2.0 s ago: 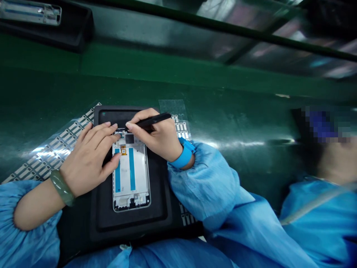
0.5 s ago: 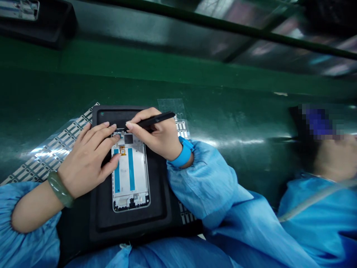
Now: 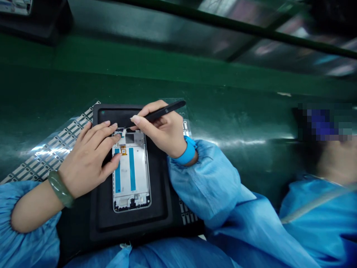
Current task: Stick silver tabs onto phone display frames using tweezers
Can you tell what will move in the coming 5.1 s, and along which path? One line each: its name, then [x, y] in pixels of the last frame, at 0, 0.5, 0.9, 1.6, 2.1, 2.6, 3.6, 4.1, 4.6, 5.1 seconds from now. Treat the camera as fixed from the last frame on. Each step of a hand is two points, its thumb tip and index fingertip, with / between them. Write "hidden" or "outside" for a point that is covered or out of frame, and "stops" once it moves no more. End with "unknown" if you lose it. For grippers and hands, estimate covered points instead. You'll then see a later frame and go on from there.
black tweezers: [158, 114] [158, 103] [165, 99] [165, 100] [163, 100] [144, 106] [144, 106] [142, 109] [140, 112] [143, 116]
small silver tab: [124, 132] [127, 123] [130, 118] [130, 118] [129, 122] [121, 132] [121, 133] [121, 134] [122, 133] hidden
left hand: [118, 154]/[121, 138] [119, 144]/[119, 130] [123, 127]/[118, 132] [119, 125]/[117, 127] [108, 141]/[109, 129] [113, 149]/[113, 140] [113, 150]/[117, 137] [113, 149]/[121, 135] stops
right hand: [131, 122]/[137, 119] [138, 104]/[144, 103] [145, 98]/[148, 98] [148, 96]/[149, 97] [142, 101]/[146, 101] [124, 114]/[127, 111] [123, 115]/[125, 113] [123, 116]/[124, 115] [123, 117]/[121, 118] [124, 119]/[123, 120]

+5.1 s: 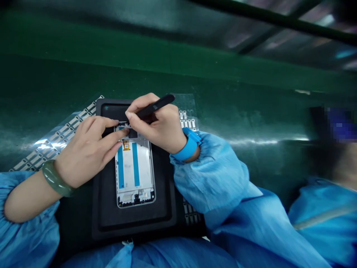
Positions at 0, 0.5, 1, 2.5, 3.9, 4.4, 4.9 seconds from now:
black tweezers: [151, 109] [147, 113] [169, 97] [156, 111] [154, 109] stops
left hand: [118, 144]/[126, 131] [119, 143]/[125, 128] [120, 143]/[126, 126] [119, 143]/[126, 126] [126, 153]/[126, 127] stops
right hand: [130, 113]/[129, 113] [128, 115]/[127, 115] [137, 106]/[142, 101] [132, 117]/[134, 117] [130, 115]/[132, 114] stops

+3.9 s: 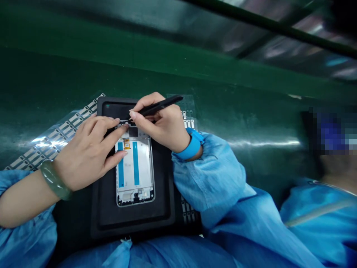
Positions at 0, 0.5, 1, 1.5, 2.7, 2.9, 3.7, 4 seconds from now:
black tweezers: [155, 108] [154, 108] [155, 107] [154, 118] [151, 113] [147, 105] [154, 106] [155, 106]

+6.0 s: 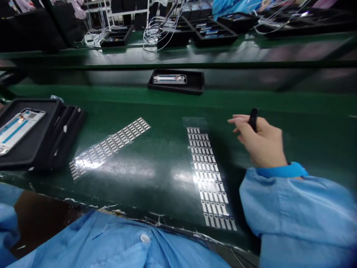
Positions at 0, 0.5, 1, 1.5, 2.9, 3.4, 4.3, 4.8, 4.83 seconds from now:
black tweezers: [253, 121] [247, 134] [235, 124] [226, 123] [204, 126] [177, 130] [173, 133] stops
black tray with phone display frame: hidden hidden [159, 182] [168, 180] stops
small silver tab: hidden hidden hidden hidden [178, 137] [160, 146] [158, 150] stops
right hand: [237, 119]/[230, 119] [248, 122]/[230, 130] [218, 123]/[221, 124] [209, 124]/[212, 125] [191, 127]/[189, 125] [164, 134]/[168, 133] [160, 141]/[163, 139] stops

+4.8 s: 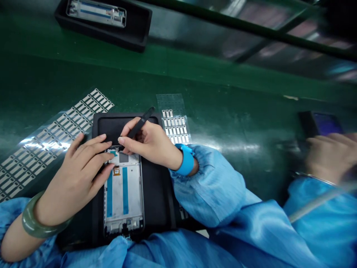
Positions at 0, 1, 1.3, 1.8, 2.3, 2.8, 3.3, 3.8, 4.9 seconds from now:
black tweezers: [137, 127] [137, 127] [137, 127] [151, 121] [146, 127] [145, 133] [144, 137] stops
left hand: [109, 167]/[113, 158] [109, 167]/[116, 157] [108, 166]/[118, 156] [110, 163]/[118, 153] [111, 165]/[119, 151] [113, 163]/[120, 151] [113, 163]/[120, 150] [117, 167]/[122, 149] [118, 167]/[122, 149]
right hand: [117, 141]/[123, 136] [117, 142]/[123, 136] [118, 141]/[123, 136] [126, 128]/[130, 125] [121, 137]/[128, 131] [124, 140]/[126, 138] [127, 142]/[125, 141] [122, 143]/[123, 140] [121, 143]/[124, 140]

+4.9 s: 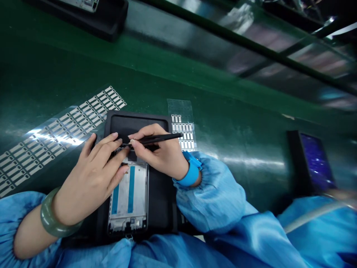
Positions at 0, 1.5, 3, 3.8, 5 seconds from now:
black tweezers: [156, 139] [154, 145] [155, 149] [156, 141] [156, 141]

